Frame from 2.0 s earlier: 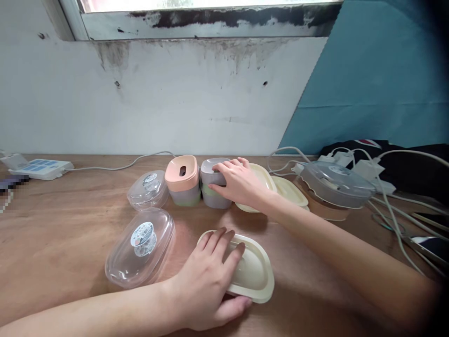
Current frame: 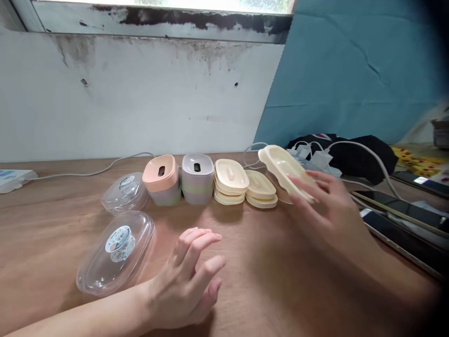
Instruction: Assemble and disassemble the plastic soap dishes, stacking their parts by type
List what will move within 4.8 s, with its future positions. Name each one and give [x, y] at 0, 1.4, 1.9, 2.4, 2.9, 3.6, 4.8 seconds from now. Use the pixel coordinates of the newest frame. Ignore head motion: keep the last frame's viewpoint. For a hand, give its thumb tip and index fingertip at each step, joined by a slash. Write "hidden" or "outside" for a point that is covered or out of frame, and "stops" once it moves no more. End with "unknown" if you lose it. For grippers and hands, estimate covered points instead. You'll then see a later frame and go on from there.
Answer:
cream soap dish base: [286, 172] [259, 181] stops
clear lid with sticker: hidden [227, 267] [214, 262] [119, 246] [111, 246] stops
grey slotted soap tray: hidden [231, 279] [223, 276] [217, 260] [209, 251] [156, 156] [164, 163]
cream soap dish base: hidden hidden [222, 304] [211, 290] [205, 283] [212, 261] [210, 260]
left hand: [208, 277]/[224, 267] [218, 315]/[226, 234] [203, 310]/[211, 235] [122, 264]/[116, 232] [175, 287]/[177, 221] [162, 155]/[150, 162] [186, 158]/[160, 168]
right hand: [291, 197]/[280, 178] [243, 308]/[221, 243] [239, 308]/[242, 213] [236, 292]/[212, 263] [226, 283]/[209, 256] [241, 290]/[212, 251] [235, 291]/[216, 270]

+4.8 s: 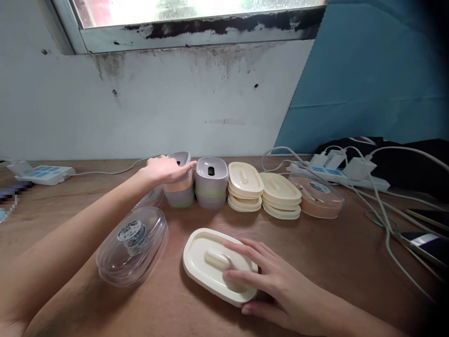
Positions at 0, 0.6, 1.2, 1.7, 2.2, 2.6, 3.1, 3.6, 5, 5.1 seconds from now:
cream soap dish base: [220, 266] [293, 169] [278, 182] stops
clear lid with sticker: [318, 190] [315, 192] [313, 194] [274, 202] [199, 218] [117, 181] [145, 185] hidden [142, 184] [142, 184]
pink slotted soap tray: [319, 200] [315, 203] [313, 205] [281, 228] [234, 262] [231, 257] [231, 258] [228, 257] [207, 162] [206, 161]
cream soap dish base: hidden hidden hidden hidden [231, 293] [226, 289] [226, 290] [223, 287] [232, 263] [231, 261]
left hand: [200, 161]/[175, 170] [213, 227]/[205, 192] [244, 331]/[239, 278] [236, 315]/[246, 252] [193, 249]/[195, 202] [126, 188]/[111, 176] [154, 189]/[144, 176] unknown
right hand: [244, 304]/[225, 277] [292, 182]/[290, 176] [306, 188]/[304, 183] unknown

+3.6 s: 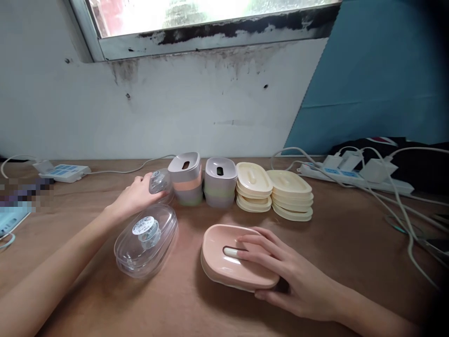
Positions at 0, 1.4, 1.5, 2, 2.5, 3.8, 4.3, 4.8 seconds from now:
pink slotted soap tray: [239, 256] [217, 162] [216, 161] [217, 166] [218, 166] [216, 165] [219, 167] [219, 167]
cream soap dish base: [233, 284] [241, 261] [241, 259] [241, 260] [240, 260] [240, 260] [241, 260] [249, 258]
right hand: [259, 289]/[235, 256] [205, 166]/[224, 165] [205, 171]/[223, 169] [210, 181]/[220, 174] [209, 182]/[221, 172] [211, 182]/[219, 176] [220, 202]/[219, 177] [268, 292]/[250, 240]

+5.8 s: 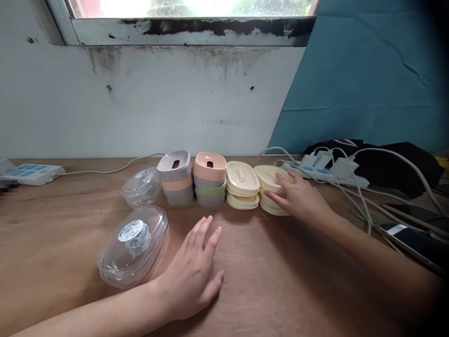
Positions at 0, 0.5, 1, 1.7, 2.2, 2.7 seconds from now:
left hand: [215, 270]/[222, 231] [161, 256]/[154, 213] [143, 260]/[139, 228] [227, 300]/[223, 249] [228, 293]/[224, 245] [226, 291]/[224, 247]
right hand: [267, 189]/[276, 174] [235, 279]/[214, 246] [231, 276]/[213, 249] [228, 275]/[215, 237] stops

